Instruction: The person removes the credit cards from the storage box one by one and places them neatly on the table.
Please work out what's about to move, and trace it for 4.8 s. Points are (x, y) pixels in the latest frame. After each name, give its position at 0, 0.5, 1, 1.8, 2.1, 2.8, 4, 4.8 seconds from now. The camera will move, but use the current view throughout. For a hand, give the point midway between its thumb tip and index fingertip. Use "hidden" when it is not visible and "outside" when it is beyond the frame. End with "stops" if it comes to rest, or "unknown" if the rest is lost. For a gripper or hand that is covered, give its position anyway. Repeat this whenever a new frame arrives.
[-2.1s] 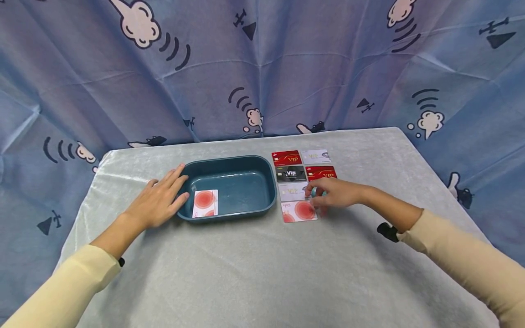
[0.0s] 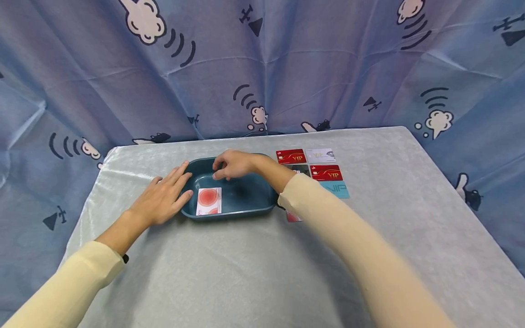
pink card with red circle: (209, 201) (209, 201) (209, 201) (209, 202) (209, 202) (210, 201) (213, 199) (240, 196)
right hand: (224, 174) (218, 179) (214, 185) (214, 187) (213, 188) (212, 189) (224, 186) (251, 186)

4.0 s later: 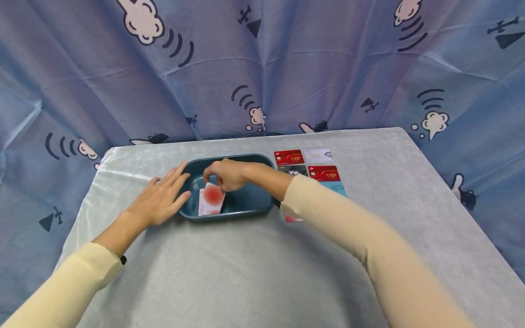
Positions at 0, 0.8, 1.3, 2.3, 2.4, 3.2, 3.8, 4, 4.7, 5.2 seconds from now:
pink card with red circle: (212, 200) (239, 197) (261, 187) (316, 181) (318, 183) (338, 206) stops
right hand: (222, 187) (249, 187) (274, 175) (333, 174) (335, 175) (354, 201) (352, 205) (352, 203) (338, 182) (283, 147)

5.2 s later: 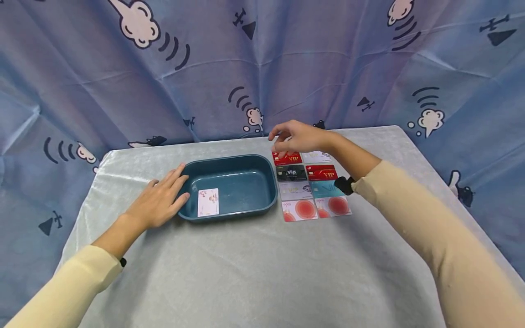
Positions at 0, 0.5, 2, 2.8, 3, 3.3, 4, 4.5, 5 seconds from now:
right hand: (279, 147) (245, 145) (210, 178) (208, 182) (208, 182) (208, 182) (211, 191) (214, 192) (218, 182)

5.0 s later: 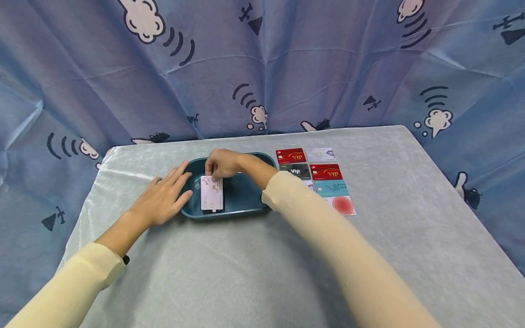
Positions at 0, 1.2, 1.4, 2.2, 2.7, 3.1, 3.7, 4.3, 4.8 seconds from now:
pale pink floral card: (212, 193) (262, 167) (266, 164) (293, 194) (313, 218) (316, 227) (314, 231) (310, 236) (310, 236)
right hand: (222, 180) (266, 148) (274, 144) (307, 180) (323, 209) (327, 219) (326, 226) (326, 226) (300, 181)

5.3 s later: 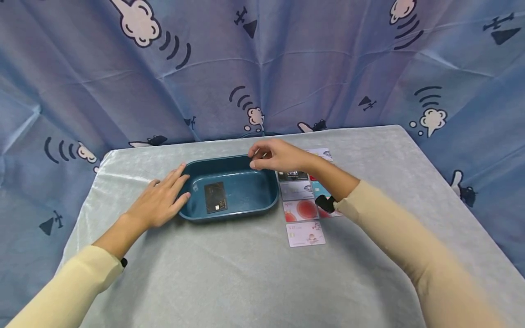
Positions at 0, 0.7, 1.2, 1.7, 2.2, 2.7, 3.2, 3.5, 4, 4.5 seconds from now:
right hand: (259, 163) (233, 172) (229, 178) (223, 182) (222, 185) (219, 191) (221, 195) (224, 196) (226, 192) (227, 191)

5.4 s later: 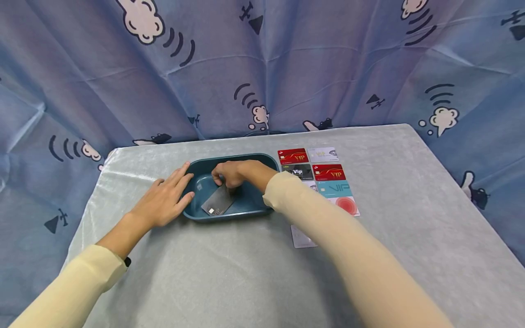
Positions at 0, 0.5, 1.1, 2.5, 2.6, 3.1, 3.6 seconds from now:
black VIP card with gold lettering: (218, 200) (222, 198) (234, 185) (309, 192) (315, 199) (342, 220) (350, 230)
right hand: (235, 185) (238, 183) (253, 169) (330, 180) (337, 187) (361, 210) (371, 221)

